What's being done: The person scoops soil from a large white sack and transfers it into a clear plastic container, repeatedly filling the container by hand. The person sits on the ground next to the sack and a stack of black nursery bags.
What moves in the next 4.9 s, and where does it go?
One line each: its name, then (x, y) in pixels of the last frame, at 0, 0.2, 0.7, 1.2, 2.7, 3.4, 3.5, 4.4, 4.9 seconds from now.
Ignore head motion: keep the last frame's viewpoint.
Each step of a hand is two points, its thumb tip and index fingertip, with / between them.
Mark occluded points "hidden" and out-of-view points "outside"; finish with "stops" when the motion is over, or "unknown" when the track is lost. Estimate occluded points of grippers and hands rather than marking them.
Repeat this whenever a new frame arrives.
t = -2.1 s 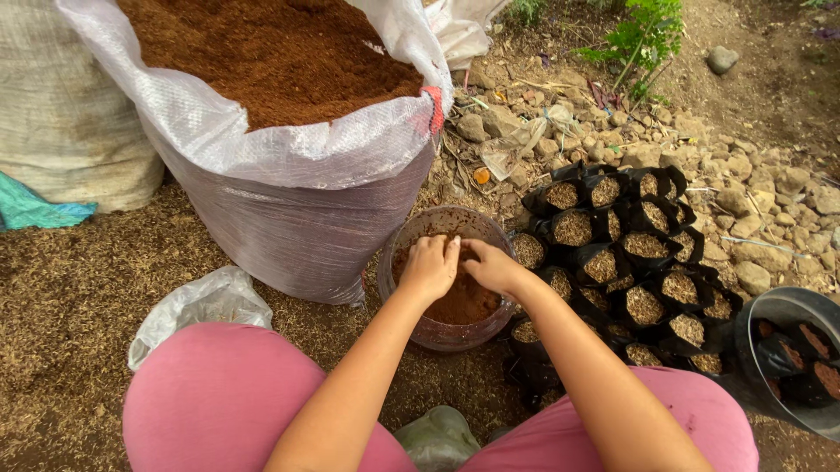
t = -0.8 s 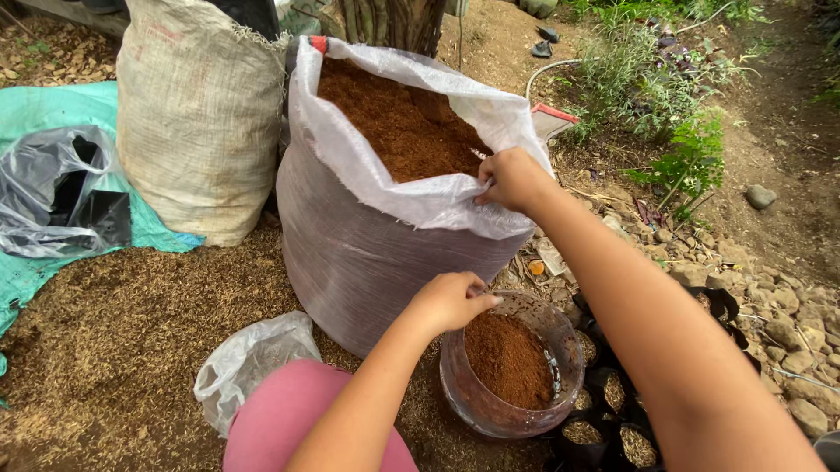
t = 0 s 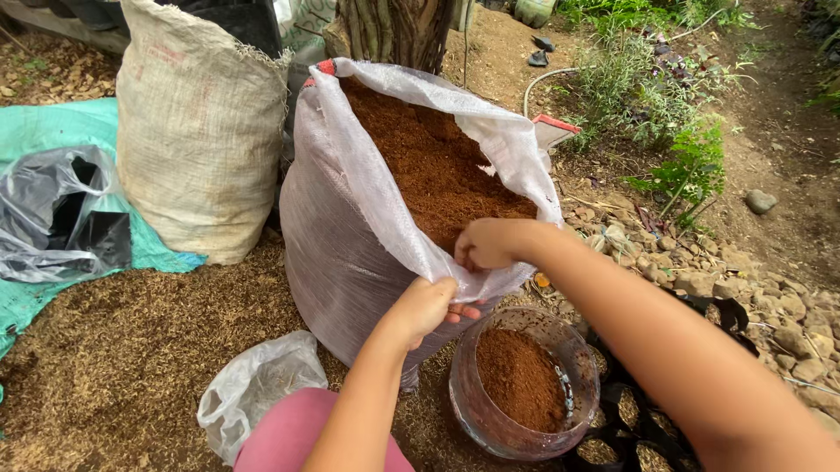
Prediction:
left hand: (451, 283)/(475, 293) (460, 271)/(484, 292) (496, 144)/(460, 147) (468, 168)/(424, 170) (620, 188)/(604, 187) (541, 341)/(528, 335) (538, 343)/(521, 342) (546, 352)/(528, 360) (534, 360)/(528, 356)
right hand: (475, 256)/(461, 267) (471, 208)/(456, 216) (492, 194)/(497, 193) (468, 244)/(489, 208) (660, 195)/(620, 185) (549, 351)/(545, 343) (544, 355)/(541, 347) (556, 351)/(548, 353) (562, 362)/(552, 347)

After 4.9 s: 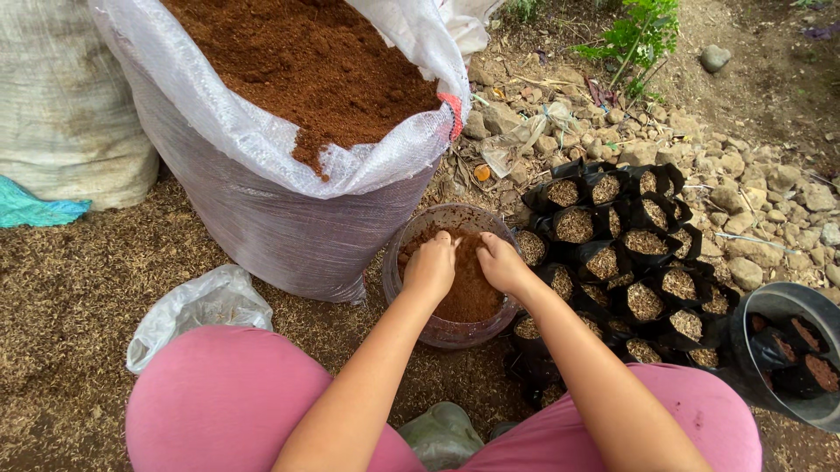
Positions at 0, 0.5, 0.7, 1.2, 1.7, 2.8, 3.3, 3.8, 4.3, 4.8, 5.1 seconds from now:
left hand: (448, 250)/(444, 248) (483, 224)/(460, 226) (396, 28)/(376, 16) (299, 18)/outside (283, 10)/(273, 16) (481, 190)/(467, 188) (460, 234)/(437, 227) (452, 247)/(443, 238) (449, 254)/(442, 249) (485, 240)/(470, 242) outside
right hand: (478, 248)/(470, 235) (501, 244)/(480, 219) (497, 115)/(478, 85) (331, 15)/(374, 30) outside/(282, 12) (503, 184)/(499, 172) (467, 248)/(465, 234) (470, 250)/(462, 246) (468, 258)/(464, 256) (487, 242)/(476, 219) (402, 84)/(386, 47)

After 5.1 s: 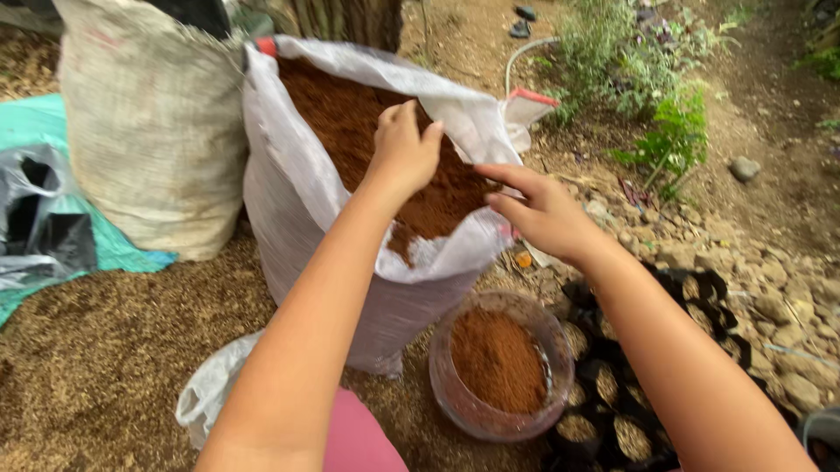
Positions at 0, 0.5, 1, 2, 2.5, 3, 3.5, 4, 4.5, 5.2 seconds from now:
left hand: (445, 111)/(411, 87) (335, 88)/(310, 110) (368, 107)/(335, 127) (384, 116)/(382, 126) (552, 196)/(535, 191) (509, 322)/(500, 320) (516, 320)/(505, 336) (514, 331)/(500, 339) (519, 365)/(510, 323) (452, 247)/(433, 255)
right hand: (495, 205)/(483, 174) (320, 119)/(299, 93) (389, 166)/(389, 158) (411, 114)/(387, 118) (575, 199)/(549, 195) (517, 325)/(514, 319) (526, 330)/(517, 329) (523, 344)/(515, 333) (491, 312)/(495, 285) (443, 183)/(452, 177)

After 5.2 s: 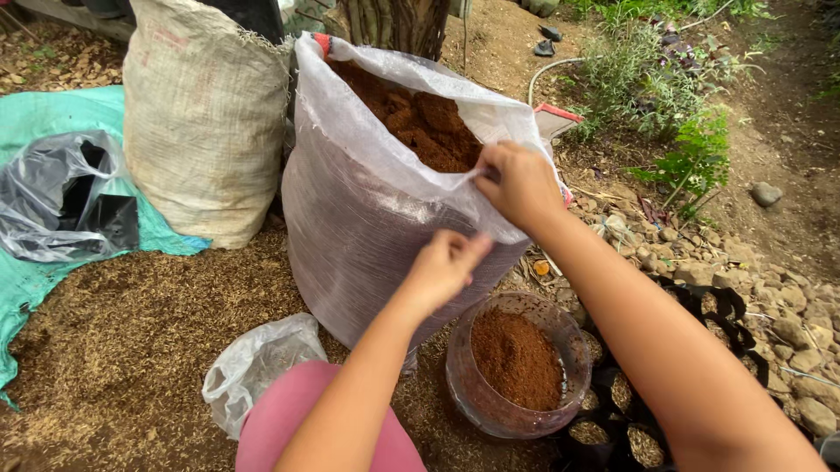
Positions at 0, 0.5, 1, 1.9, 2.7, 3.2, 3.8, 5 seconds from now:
large white woven sack of soil: (409, 190) (403, 207) (405, 206) (405, 209) (398, 212) stops
left hand: (485, 241)/(463, 250) (454, 250)/(450, 242) (426, 253)/(443, 237) (419, 254)/(427, 250) (464, 251)/(465, 217) (459, 160)/(423, 154) (440, 168)/(426, 166) (572, 221)/(573, 225)
right hand: (479, 181)/(488, 176) (513, 200)/(550, 197) (565, 235)/(551, 225) (467, 240)/(442, 246) (496, 201)/(474, 207) (479, 182)/(501, 196) (466, 183)/(479, 197) (626, 234)/(595, 221)

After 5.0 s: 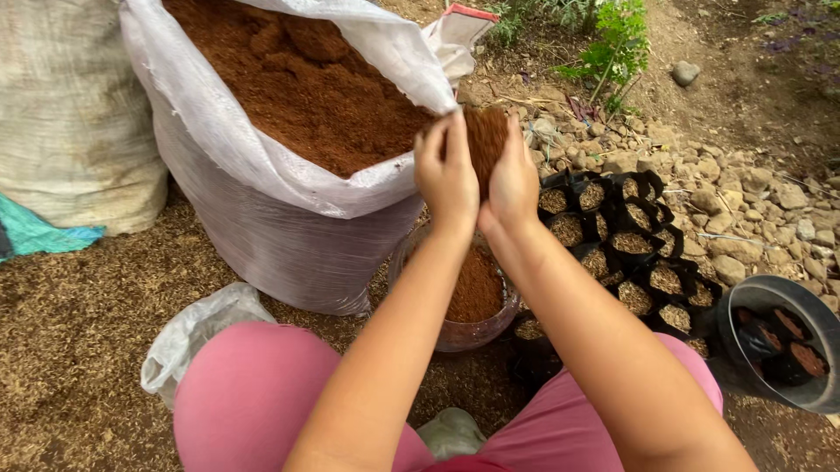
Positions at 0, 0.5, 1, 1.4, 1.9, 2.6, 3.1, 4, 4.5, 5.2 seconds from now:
left hand: (458, 118)/(466, 124) (469, 230)/(447, 236) (449, 249)/(436, 246) (474, 250)/(451, 251) (456, 249)/(448, 255) (458, 260)/(460, 255) (450, 260)/(450, 260) (371, 48)/(325, 36) (332, 69)/(285, 65) (314, 71)/(309, 69)
right hand: (516, 123)/(487, 116) (471, 240)/(462, 235) (460, 265)/(456, 252) (466, 253)/(458, 250) (470, 259)/(469, 253) (474, 256)/(466, 253) (476, 252)/(467, 248) (454, 135)/(447, 107) (361, 72)/(381, 78) (347, 68)/(332, 82)

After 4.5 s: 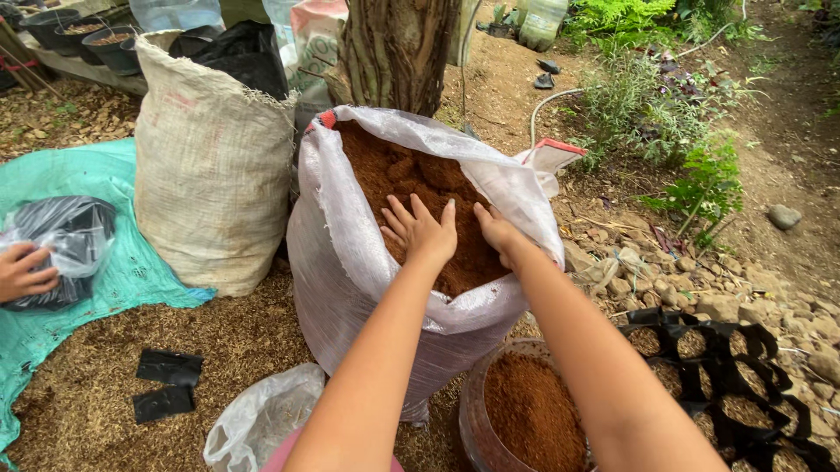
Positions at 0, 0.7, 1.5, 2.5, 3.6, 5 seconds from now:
left hand: (452, 203)/(410, 192) (436, 202)/(429, 197) (622, 326)/(588, 306) (536, 391)/(528, 391) (538, 416)/(540, 408) (525, 383)/(534, 369)
right hand: (474, 204)/(487, 208) (464, 202)/(445, 209) (623, 311)/(592, 304) (560, 402)/(555, 389) (556, 408)/(544, 402) (500, 462)/(494, 437)

